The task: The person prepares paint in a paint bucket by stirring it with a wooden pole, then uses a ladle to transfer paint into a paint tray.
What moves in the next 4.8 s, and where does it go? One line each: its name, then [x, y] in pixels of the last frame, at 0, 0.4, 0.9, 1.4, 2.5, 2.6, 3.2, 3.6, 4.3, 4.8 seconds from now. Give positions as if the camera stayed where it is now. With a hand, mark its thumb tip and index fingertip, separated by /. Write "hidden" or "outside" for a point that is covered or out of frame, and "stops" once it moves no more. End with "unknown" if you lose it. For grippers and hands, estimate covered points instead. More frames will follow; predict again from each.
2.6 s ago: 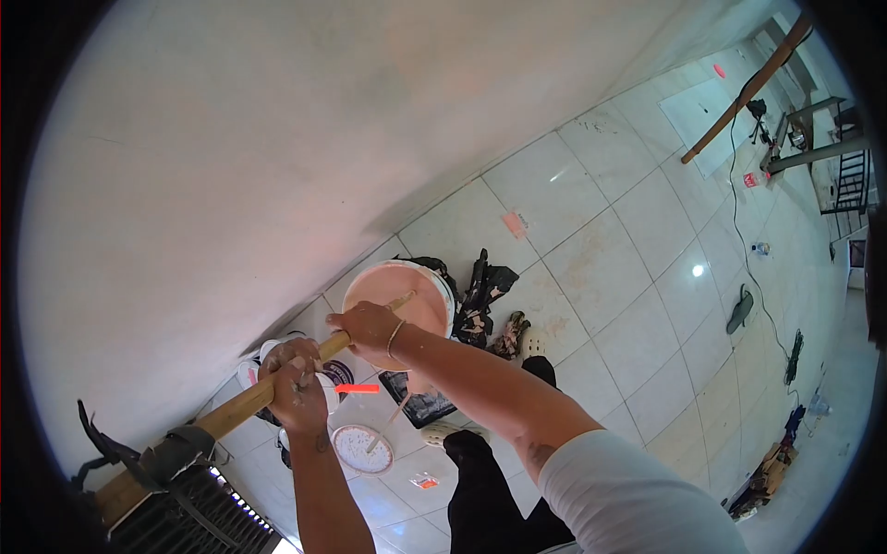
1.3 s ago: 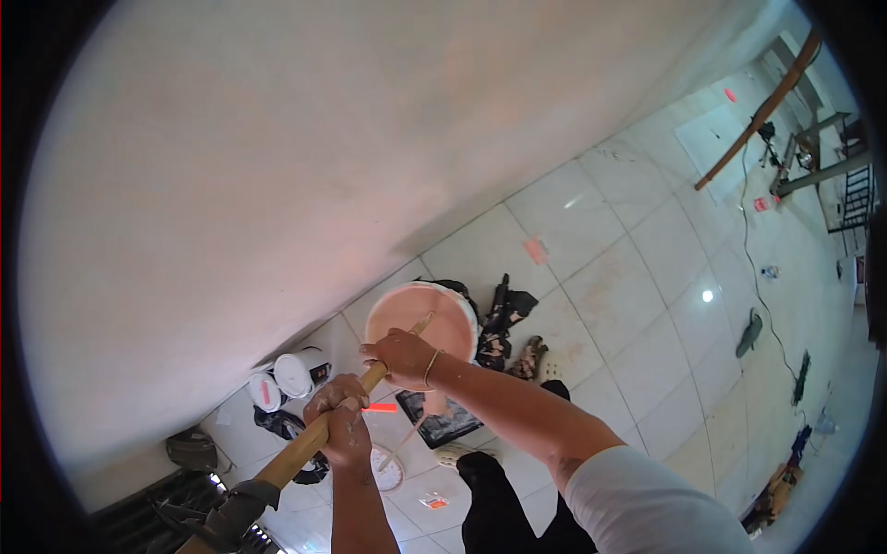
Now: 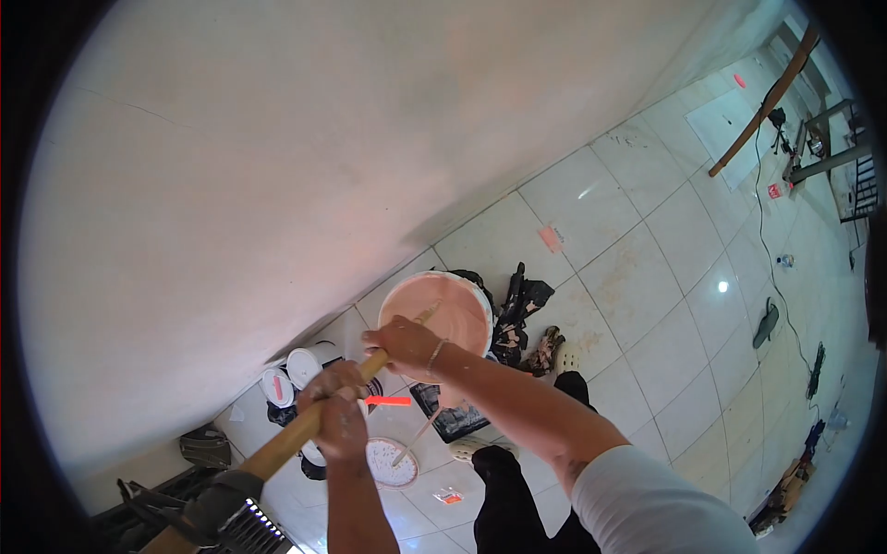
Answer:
long wooden pole: [288, 440] [250, 461] [266, 452] [283, 449] [253, 426] [260, 410] [301, 328] [308, 348] [300, 353] [257, 352]
left hand: [350, 399]/[340, 402] [291, 430]/[288, 440] [318, 430]/[317, 440] [339, 444]/[339, 456] [324, 445]/[329, 455] [340, 438]/[347, 444] [357, 400]/[361, 394] [372, 413]/[378, 401] [345, 426]/[355, 408] [307, 396]/[318, 389]
right hand: [376, 360]/[375, 352] [320, 394]/[327, 387] [374, 408]/[372, 396] [389, 369]/[399, 360] [390, 389]/[394, 380] [396, 374]/[398, 365] [367, 371]/[381, 368] [399, 380]/[413, 379] [362, 367]/[369, 368] [380, 375]/[394, 373]

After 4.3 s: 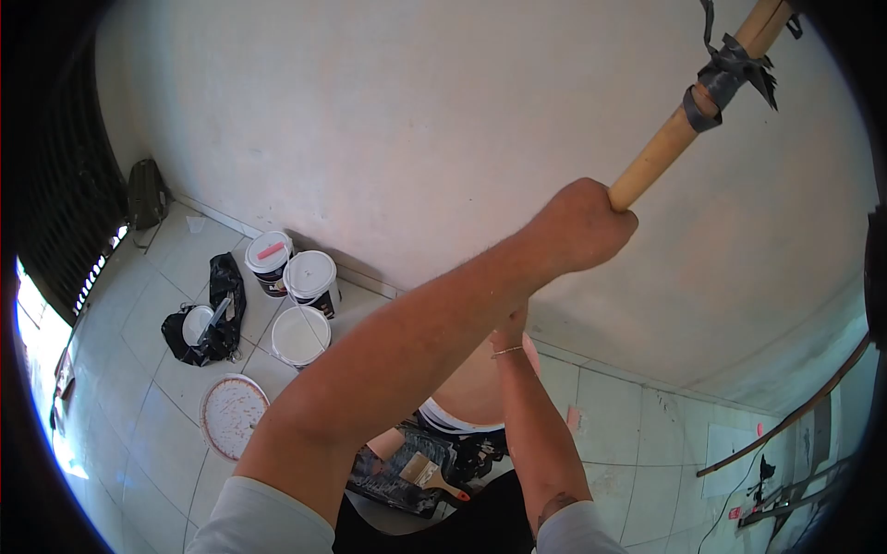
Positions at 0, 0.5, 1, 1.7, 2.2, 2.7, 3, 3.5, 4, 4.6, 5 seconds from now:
long wooden pole: [640, 175] [582, 145] [615, 170] [680, 283] [657, 271] [682, 306] [682, 314] [690, 328] [686, 347] [714, 304] [691, 315]
left hand: [625, 222]/[607, 238] [595, 189]/[587, 203] [625, 216]/[601, 230] [393, 413]/[389, 411] [389, 458]/[379, 448] [397, 449]/[389, 439] [391, 449]/[383, 440] [436, 460]/[431, 449] [410, 439]/[403, 425] [390, 430]/[385, 419] [391, 431]/[386, 418]
right hand: [492, 286]/[491, 295] [487, 313]/[499, 324] [504, 286]/[509, 299] [546, 338]/[557, 343] [552, 297]/[562, 311] [573, 345]/[583, 354] [592, 325]/[597, 335] [607, 336]/[610, 347] [777, 297]/[771, 319] unknown

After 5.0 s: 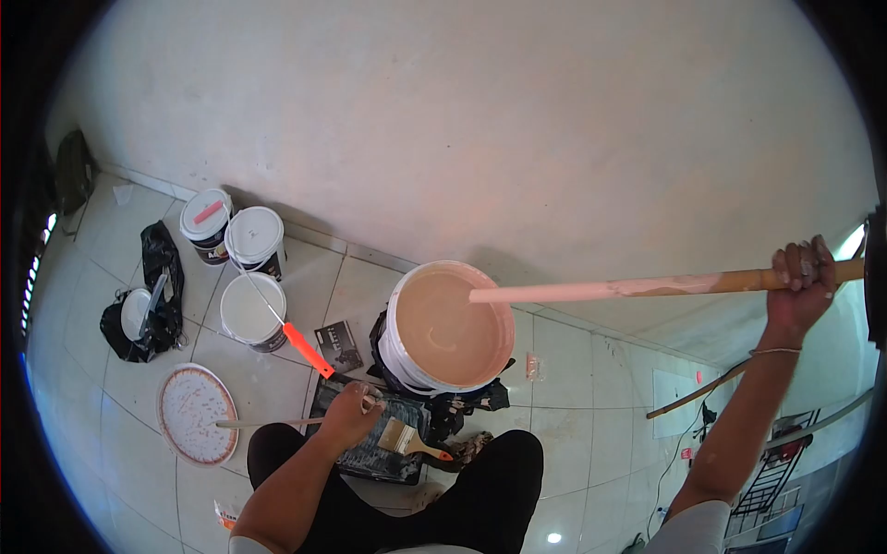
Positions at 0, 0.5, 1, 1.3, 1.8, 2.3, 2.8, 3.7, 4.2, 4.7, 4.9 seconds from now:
long wooden pole: [693, 284] [702, 278] [687, 253] [678, 210] [615, 207] [624, 251] stops
long-handled pink ladle: [305, 421] [305, 421] [305, 421] [305, 421] [305, 421] [305, 421] [324, 433] [304, 411] [465, 355] [486, 335] [496, 334]
left hand: [382, 407]/[371, 394] [370, 398]/[360, 385] [365, 403]/[352, 389] [367, 406]/[352, 393] [355, 408]/[342, 393] [327, 397]/[319, 385] [291, 460]/[284, 441] [241, 445]/[239, 438] [426, 430]/[434, 433] [305, 395]/[302, 405] [292, 407]/[289, 408]
right hand: [820, 241]/[817, 260] [799, 225]/[794, 241] [719, 197]/[720, 217] [634, 202]/[638, 216] [560, 220]/[565, 235] [414, 445]/[416, 427] [399, 469]/[398, 456] [406, 503]/[404, 495] [439, 421]/[430, 410] [495, 398]/[502, 392] [500, 393]/[508, 377]

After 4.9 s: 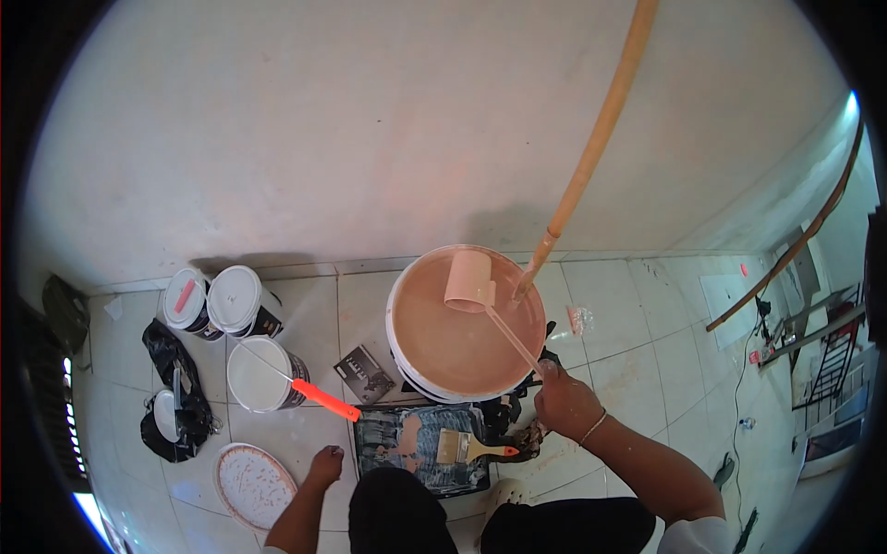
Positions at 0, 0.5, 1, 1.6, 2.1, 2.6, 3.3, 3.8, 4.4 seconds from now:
long-handled pink ladle: [511, 337] [529, 341] [525, 367] [561, 404] [606, 441] [617, 448] [598, 428] [540, 401] [522, 346]
left hand: [339, 451]/[337, 451] [359, 453]/[356, 446] [354, 448]/[347, 440] [353, 490]/[350, 471] [350, 478]/[353, 470] [338, 496]/[338, 484] [344, 471]/[344, 462] stops
right hand: [542, 389]/[547, 367] [555, 385]/[548, 356] [547, 400]/[542, 371] [570, 396]/[560, 396] [617, 423]/[606, 421] [632, 421]/[620, 420] [618, 420]/[604, 416] [561, 402]/[554, 388] [550, 340]/[543, 322]

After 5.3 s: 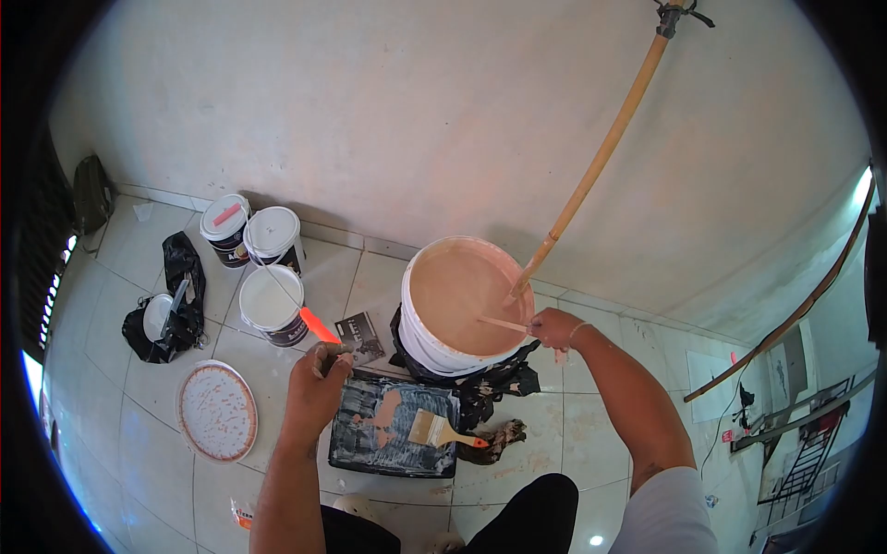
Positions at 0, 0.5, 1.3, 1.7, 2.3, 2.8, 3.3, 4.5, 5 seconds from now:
long-handled pink ladle: [510, 325] [516, 313] [495, 306] [494, 325] [512, 321] [524, 325] [538, 309] [498, 306] [491, 324]
right hand: [536, 335]/[535, 342] [551, 335]/[543, 319] [513, 311]/[514, 311] [512, 325]/[513, 327] [545, 337]/[547, 338] [555, 352]/[555, 340] [572, 350]/[572, 333] [516, 318]/[519, 319] [502, 320]/[506, 322]

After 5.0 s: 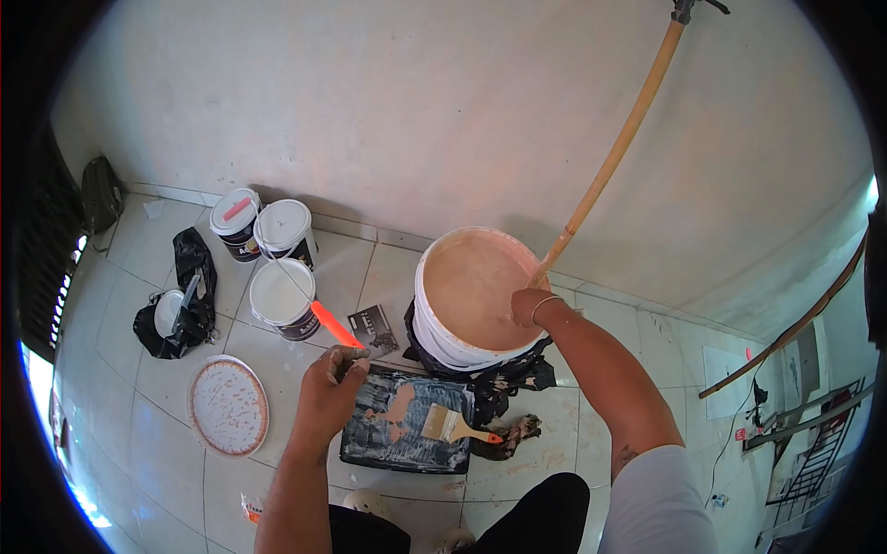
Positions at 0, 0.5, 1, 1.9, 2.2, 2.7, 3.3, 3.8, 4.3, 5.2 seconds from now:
long-handled pink ladle: [507, 317] [525, 318] [549, 320] [587, 319] [594, 319] [600, 313] [602, 311] [604, 315] [600, 319] [595, 319]
left hand: [362, 364]/[364, 360] [368, 368]/[367, 362] [392, 379]/[389, 372] [393, 371]/[391, 367] [393, 370]/[391, 364] stops
right hand: [519, 314]/[522, 316] [555, 332]/[556, 340] [579, 335]/[574, 339] [622, 333]/[618, 337] [631, 330]/[626, 336] [635, 324]/[631, 334] [640, 321]/[634, 334] [645, 328]/[639, 335] [640, 331]/[634, 338] [635, 331]/[630, 337]

